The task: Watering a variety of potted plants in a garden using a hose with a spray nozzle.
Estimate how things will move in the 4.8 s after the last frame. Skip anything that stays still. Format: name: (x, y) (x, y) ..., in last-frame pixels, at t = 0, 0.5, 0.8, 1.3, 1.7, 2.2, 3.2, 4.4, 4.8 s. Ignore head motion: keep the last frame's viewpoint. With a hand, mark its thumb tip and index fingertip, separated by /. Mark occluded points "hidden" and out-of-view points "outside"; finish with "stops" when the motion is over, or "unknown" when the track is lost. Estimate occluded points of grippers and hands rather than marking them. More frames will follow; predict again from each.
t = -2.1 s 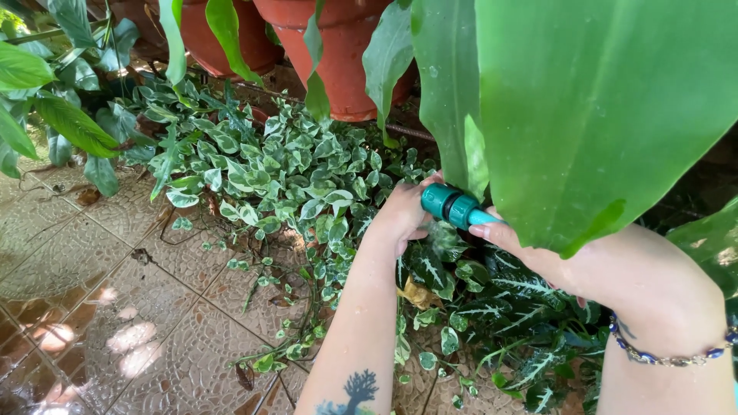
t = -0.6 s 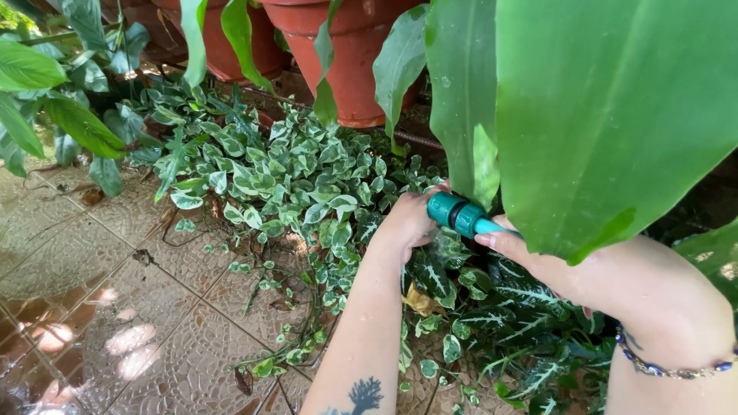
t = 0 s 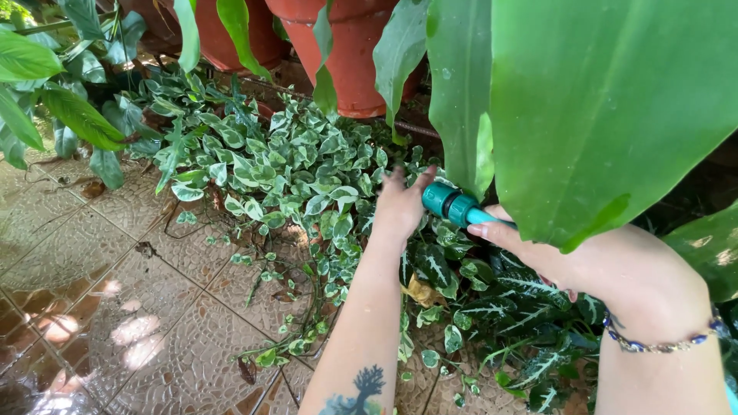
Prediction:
teal garden hose with nozzle: (451, 204) (445, 210) (432, 215) (416, 192) (368, 186) (356, 179) (296, 108) (311, 119) (316, 110)
left hand: (432, 170)/(398, 169) (432, 254)/(403, 223) (412, 234)/(385, 208) (408, 216)/(390, 201) (360, 194)/(364, 182) (343, 179)/(346, 167) (290, 146)/(308, 144) (315, 150)/(324, 149) (317, 141)/(302, 121)
right hand: (481, 227)/(510, 251) (457, 225)/(474, 227) (447, 237)/(483, 243) (439, 216)/(440, 202) (395, 215)/(392, 210) (376, 203)/(378, 191) (308, 126)/(317, 147) (326, 134)/(328, 136) (330, 120)/(333, 136)

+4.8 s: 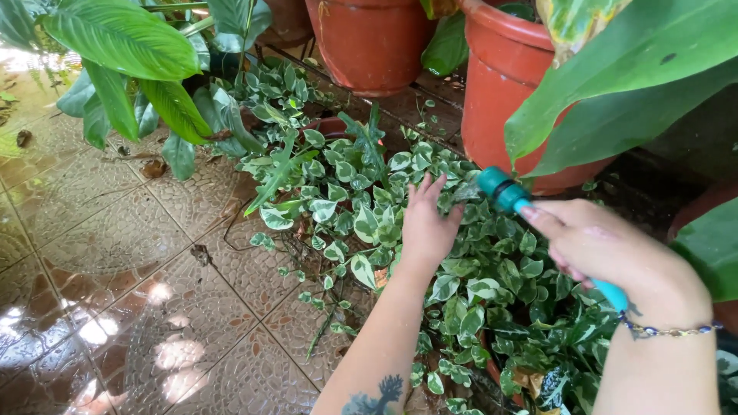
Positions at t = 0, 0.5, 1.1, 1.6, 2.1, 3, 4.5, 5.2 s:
teal garden hose with nozzle: (504, 190) (500, 186) (470, 200) (484, 198) (465, 210) stops
left hand: (461, 207)/(441, 174) (466, 255)/(437, 208) (461, 257)/(434, 212) (462, 258)/(432, 214) (452, 239)/(435, 216) (427, 233)/(438, 216) (436, 219)/(433, 217) (433, 221)/(438, 226)
right hand: (530, 214)/(512, 225) (518, 211)/(530, 244) (502, 225)/(487, 224) (507, 222)/(496, 239) (495, 232)/(483, 241) (496, 234)/(485, 229) (492, 236)/(493, 254) (492, 236)/(487, 254)

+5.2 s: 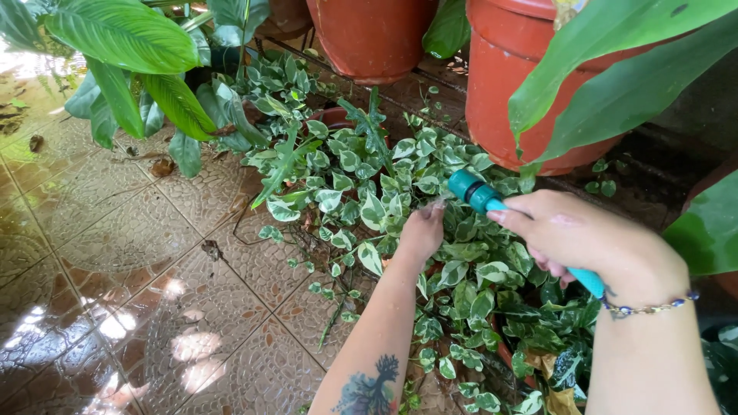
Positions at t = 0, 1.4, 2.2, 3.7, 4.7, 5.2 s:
teal garden hose with nozzle: (474, 191) (506, 116) (475, 149) (490, 180) (509, 187) (530, 189)
left hand: (439, 206)/(444, 211) (433, 195)/(419, 190) (425, 181)/(428, 174) (448, 193)/(451, 185) (460, 197)/(460, 191) (467, 202)/(470, 197)
right hand: (498, 216)/(494, 235) (531, 148)/(535, 132) (499, 166)/(510, 167) (520, 194)/(517, 193) (547, 202)/(533, 190) (572, 202)/(560, 192)

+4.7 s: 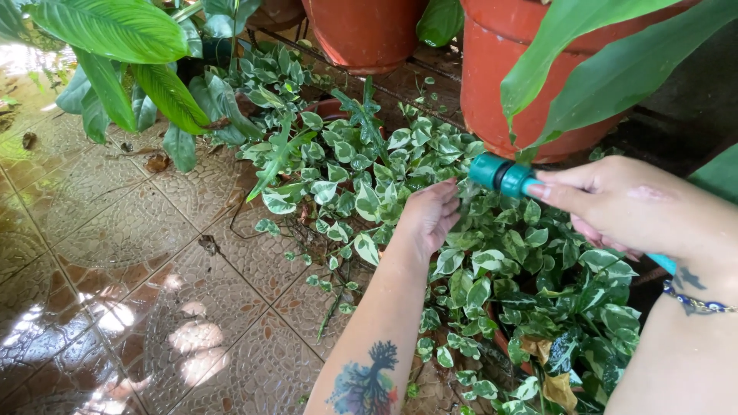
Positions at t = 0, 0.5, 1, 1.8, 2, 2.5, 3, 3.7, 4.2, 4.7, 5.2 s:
teal garden hose with nozzle: (502, 175) (524, 177) (519, 175) (507, 176) (505, 175) (495, 180) (485, 172) (486, 167) (472, 165) (461, 168) (462, 167)
left hand: (454, 187)/(455, 181) (462, 192)/(464, 187) (471, 199)/(472, 194) (464, 191)/(472, 184) (464, 189)/(471, 182) (458, 187)/(466, 181) (448, 185)/(452, 176) (441, 191)/(421, 171) (451, 205)/(428, 187) (430, 185)/(427, 171) (423, 175)/(427, 170)
right hand: (539, 189)/(527, 178) (564, 189)/(553, 179) (559, 187)/(550, 171) (543, 189)/(533, 173) (539, 187)/(524, 185) (530, 189)/(531, 227) (514, 186)/(510, 204) (518, 185)/(506, 176) (505, 182)/(496, 171) (490, 185)/(487, 171) (488, 183)/(512, 215)

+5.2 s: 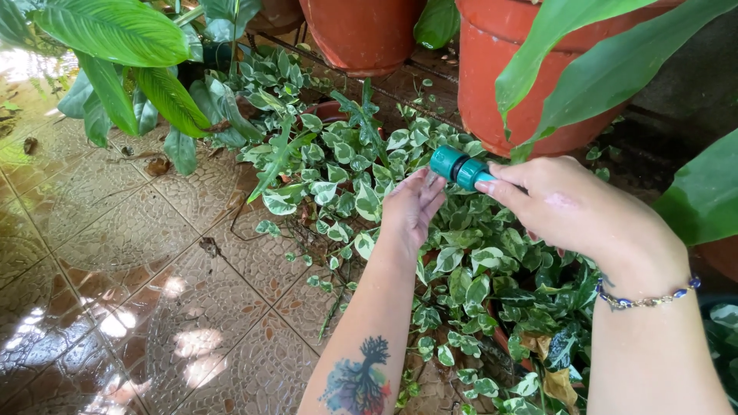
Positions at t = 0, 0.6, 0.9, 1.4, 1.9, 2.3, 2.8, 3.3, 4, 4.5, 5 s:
teal garden hose with nozzle: (459, 167) (463, 165) (465, 163) (490, 135) (493, 88) (472, 60) (430, 132) (410, 170) (405, 169) (438, 177) (449, 184)
left hand: (421, 176)/(426, 171) (422, 173)/(424, 167) (421, 173)/(426, 168) (428, 178)/(433, 173) (430, 182)/(430, 176) (429, 183)/(427, 179) (413, 177)/(415, 172) (397, 145)/(406, 152) (395, 145)/(395, 148) (425, 154)/(439, 158) (435, 157)/(452, 166)
right hand: (485, 182)/(510, 214) (489, 181)/(499, 208) (493, 179)/(489, 186) (516, 153)/(517, 146) (518, 124)/(519, 108) (507, 114)/(500, 127) (446, 158)/(456, 136) (424, 206)/(429, 172) (437, 198)/(439, 186) (467, 191)/(460, 184) (479, 194)/(471, 192)

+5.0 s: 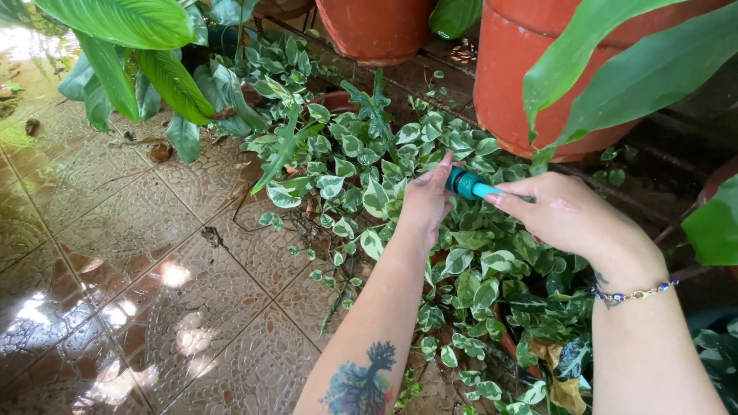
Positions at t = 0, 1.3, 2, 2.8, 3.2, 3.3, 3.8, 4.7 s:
teal garden hose with nozzle: (464, 183) (475, 165) (475, 164) (481, 169) (481, 173) (480, 173) (479, 177) (479, 179)
left hand: (449, 154)/(465, 164) (440, 184)/(441, 172) (445, 183)/(444, 168) (463, 157)/(467, 151) (462, 162)/(467, 155) (463, 161)/(467, 156) (461, 162)/(464, 162) (458, 166)/(462, 163)
right hand: (495, 196)/(486, 193) (508, 187)/(498, 179) (506, 194)/(498, 178) (505, 186)/(502, 179) (506, 188)/(535, 219) (505, 189)/(538, 217) (499, 190)/(532, 224) (499, 194)/(542, 214)

